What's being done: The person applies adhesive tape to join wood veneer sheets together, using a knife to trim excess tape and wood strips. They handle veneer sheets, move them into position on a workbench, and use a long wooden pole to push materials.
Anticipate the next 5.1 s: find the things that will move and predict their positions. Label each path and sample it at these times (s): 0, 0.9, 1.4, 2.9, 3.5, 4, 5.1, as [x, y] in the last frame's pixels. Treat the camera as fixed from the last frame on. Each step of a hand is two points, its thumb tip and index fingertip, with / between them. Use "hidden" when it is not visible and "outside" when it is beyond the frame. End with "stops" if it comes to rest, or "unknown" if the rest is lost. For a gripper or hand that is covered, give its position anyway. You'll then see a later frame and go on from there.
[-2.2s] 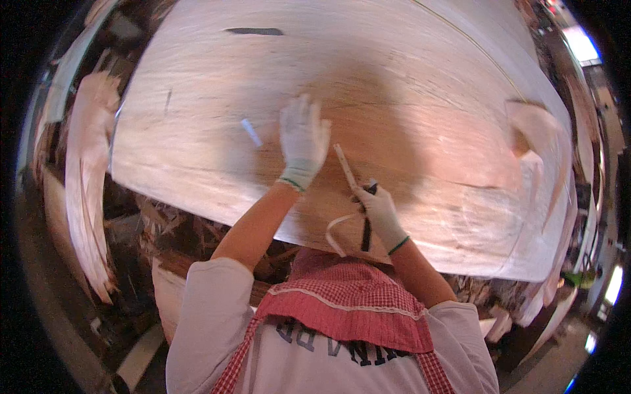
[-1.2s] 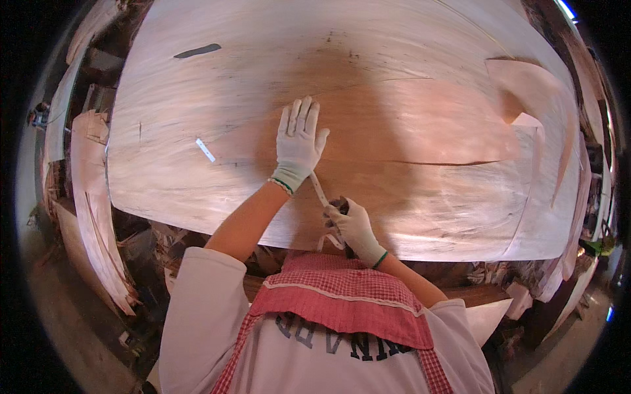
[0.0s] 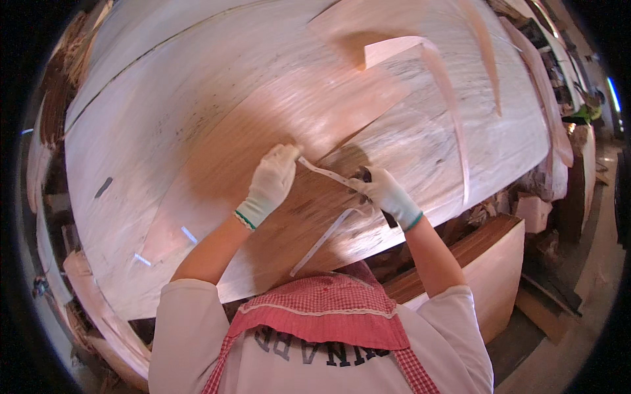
black utility knife: [377, 195] [433, 127] [418, 144] [272, 170] [297, 86] [309, 114] [456, 144]
white tape strip: [330, 174] [410, 83] [410, 112] [235, 144] [304, 127] [304, 127] [474, 105]
left hand: [292, 165]/[301, 150] [359, 129]/[362, 112] [404, 113]/[410, 97] [210, 123]/[200, 119] [274, 104]/[270, 86] [266, 103]/[264, 86] [350, 74]/[337, 45]
right hand: [349, 182]/[355, 186] [422, 95]/[420, 102] [412, 111]/[412, 119] [248, 151]/[253, 155] [286, 91]/[297, 94] [278, 97]/[288, 102] [473, 114]/[468, 115]

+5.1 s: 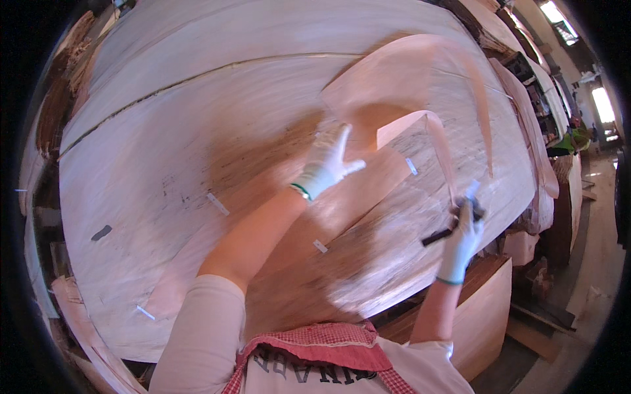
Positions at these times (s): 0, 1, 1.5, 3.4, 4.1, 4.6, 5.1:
black utility knife: [453, 228] [277, 299] [198, 314] [63, 160] [128, 201] [144, 173] [110, 226]
wide tapered pinkish veneer piece: [404, 71] [139, 264] [160, 270] [42, 190] [106, 249] [121, 226] [112, 228]
long narrow veneer strip: [437, 138] [220, 358] [196, 328] [146, 294] stops
left hand: [357, 155]/[346, 124] [120, 324]/[115, 319] [104, 328]/[99, 320] unknown
right hand: [470, 201]/[465, 199] [356, 356]/[349, 343] [197, 326]/[194, 308] [65, 164]/[65, 154] [129, 208]/[130, 200] [142, 183]/[147, 179] [114, 229]/[117, 225]

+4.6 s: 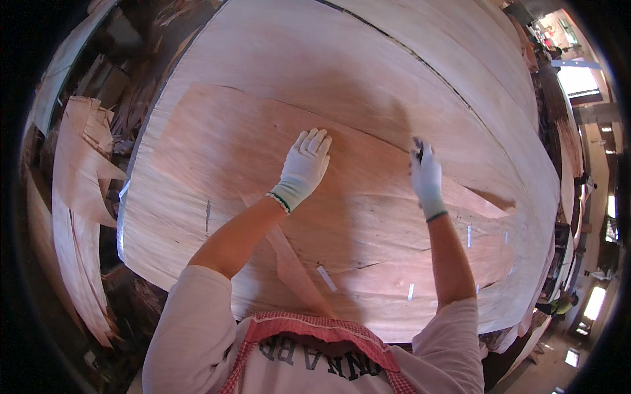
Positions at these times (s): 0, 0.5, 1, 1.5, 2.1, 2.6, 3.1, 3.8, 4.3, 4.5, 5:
black utility knife: [419, 153] [302, 144] [355, 179] [256, 116] [443, 188] [440, 166] [482, 234] [469, 243] [489, 264] [510, 280] hidden
wide tapered pinkish veneer piece: [311, 153] [307, 149] [307, 149] [307, 149] [307, 149] [317, 149] [299, 190] [269, 233] [278, 263] [289, 269] [261, 218]
long narrow veneer strip: [286, 258] [286, 258] [286, 258] [286, 258] [286, 258] [286, 258] [286, 258] [286, 258] [291, 288] [304, 335] [266, 348]
left hand: [327, 156]/[329, 138] [248, 117]/[246, 104] [262, 118]/[253, 101] [266, 122]/[245, 95] [261, 118]/[249, 99] [270, 141]/[271, 128] [282, 226]/[291, 216] [291, 285]/[299, 281] [293, 298]/[296, 295] [316, 335]/[324, 329] [241, 216]/[264, 209]
right hand: [407, 156]/[410, 156] [312, 154]/[318, 152] [367, 185]/[373, 185] [275, 117]/[279, 113] [433, 189]/[440, 183] [438, 175]/[445, 170] [471, 229]/[479, 221] [450, 256]/[461, 240] [466, 283]/[472, 258] [480, 296]/[485, 269] [596, 273]/[593, 245]

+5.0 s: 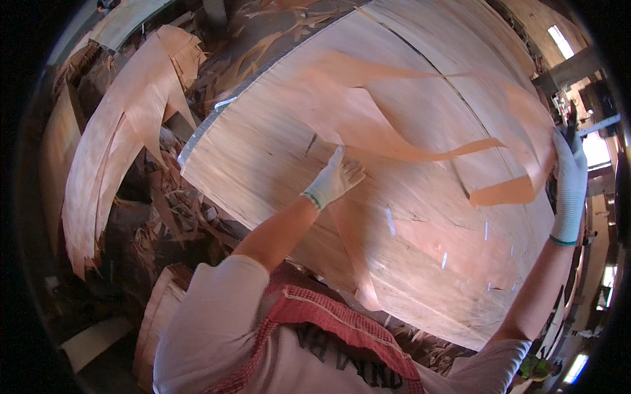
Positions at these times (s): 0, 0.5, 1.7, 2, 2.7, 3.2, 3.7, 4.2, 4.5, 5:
black utility knife: [571, 128] [519, 178] [283, 141] [346, 184] [328, 140] [435, 173] [503, 234] [538, 379] outside outside
wide tapered pinkish veneer piece: [389, 128] [358, 150] [336, 149] [336, 149] [336, 149] [357, 147] [372, 162] [407, 265] [418, 305] [430, 378]
left hand: [342, 149]/[352, 156] [343, 163]/[344, 162] [279, 126]/[277, 113] [285, 129]/[281, 113] [285, 129]/[280, 111] [284, 134]/[286, 122] [281, 146]/[284, 138] [284, 141]/[290, 135] [291, 129]/[289, 130] [290, 127]/[288, 127]
right hand: [557, 135]/[554, 134] [517, 180]/[518, 181] [286, 150]/[291, 150] [354, 187]/[356, 187] [333, 148]/[338, 147] [424, 180]/[438, 175] [496, 227]/[503, 211] [535, 367]/[541, 362] outside outside

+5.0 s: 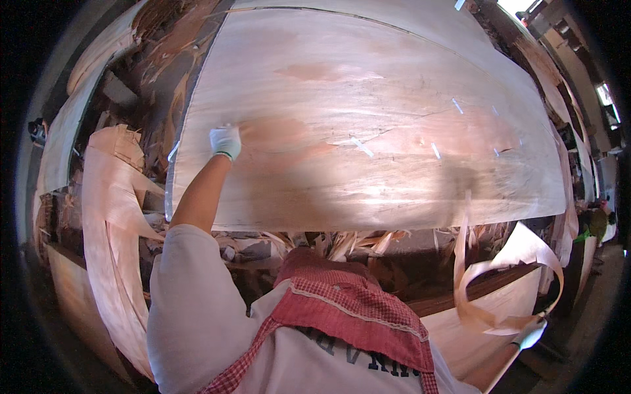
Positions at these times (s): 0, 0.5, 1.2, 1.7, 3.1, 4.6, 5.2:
black utility knife: [541, 318] [485, 274] [405, 318] [452, 279] [252, 174] [338, 145] [342, 139]
white tape strip: hidden hidden hidden [443, 265] [232, 152] [320, 128] [328, 135]
wide tapered pinkish veneer piece: [503, 271] [449, 268] hidden hidden hidden hidden hidden
small thin veneer offcut: [291, 158] [303, 153] hidden hidden hidden hidden hidden
left hand: [238, 131]/[237, 133] [280, 165]/[282, 162] [305, 231]/[307, 217] [355, 181]/[355, 163] [227, 128]/[224, 126] [294, 153]/[295, 135] [321, 132]/[325, 133]
right hand: [543, 315]/[543, 319] [480, 274]/[488, 273] [401, 324]/[397, 324] [444, 277]/[443, 277] [243, 167]/[245, 174] [325, 138]/[327, 146] [335, 140]/[341, 140]

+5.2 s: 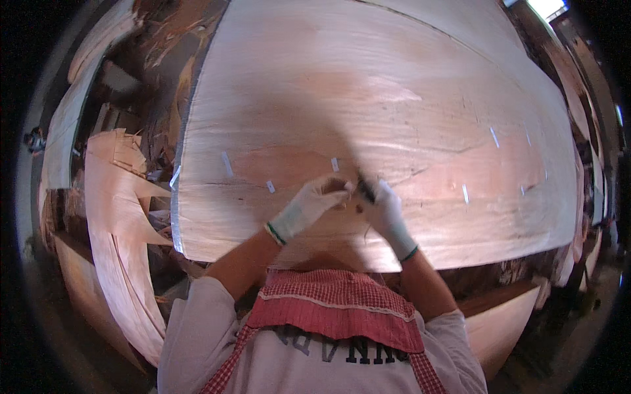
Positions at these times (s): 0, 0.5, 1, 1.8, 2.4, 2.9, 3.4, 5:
black utility knife: [366, 189] [319, 131] [336, 102] [359, 118] [393, 84] [445, 119] [442, 229] [172, 125]
white tape strip: [352, 193] [300, 111] [320, 101] [342, 109] [387, 83] [424, 100] [424, 100] hidden
large pale veneer sheet: [375, 133] [375, 133] [375, 133] [375, 133] [375, 133] [375, 133] [375, 133] [402, 90]
left hand: [343, 186]/[347, 184] [290, 93]/[286, 93] [300, 88]/[293, 75] [336, 112]/[340, 101] [376, 93]/[381, 83] [404, 84]/[406, 74] [177, 216]/[169, 224] [190, 165]/[198, 145]
right hand: [358, 193]/[364, 188] [312, 133]/[319, 138] [331, 112]/[338, 116] [347, 114]/[353, 123] [393, 91]/[398, 93] [434, 115]/[436, 127] [545, 221]/[519, 162] [161, 138]/[177, 117]

